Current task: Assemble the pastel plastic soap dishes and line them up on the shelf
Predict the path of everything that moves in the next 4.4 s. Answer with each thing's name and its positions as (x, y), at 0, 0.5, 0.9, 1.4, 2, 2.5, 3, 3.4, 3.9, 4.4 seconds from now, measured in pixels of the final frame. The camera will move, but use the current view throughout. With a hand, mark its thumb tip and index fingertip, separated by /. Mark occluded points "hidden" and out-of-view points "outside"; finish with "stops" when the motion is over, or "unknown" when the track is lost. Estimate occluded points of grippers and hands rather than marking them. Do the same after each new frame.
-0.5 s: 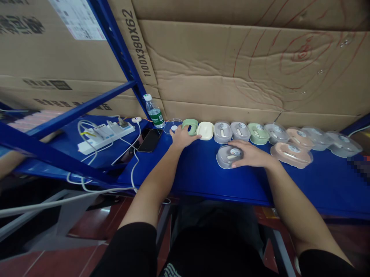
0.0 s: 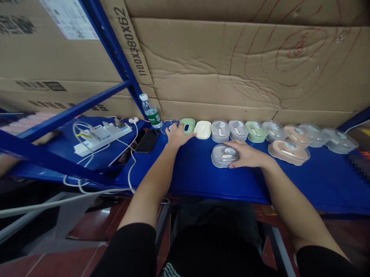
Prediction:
clear plastic soap dish lid with white sticker: (226, 152) (229, 134) (229, 136) (170, 120) (170, 125) stops
left hand: (196, 132)/(184, 125) (218, 142)/(221, 128) (219, 146)/(218, 141) (173, 126)/(168, 125) (176, 131)/(167, 127) (174, 132)/(168, 125) (175, 130)/(170, 129) (174, 131)/(169, 129) (175, 131)/(168, 127) (176, 130)/(163, 123)
right hand: (230, 167)/(221, 143) (237, 137)/(235, 135) (241, 130)/(241, 124) (232, 139)/(234, 132) (230, 141)/(230, 136) (222, 167)/(217, 146) (224, 169)/(217, 148) (224, 169)/(217, 148) (225, 171)/(217, 147) (225, 169)/(219, 142)

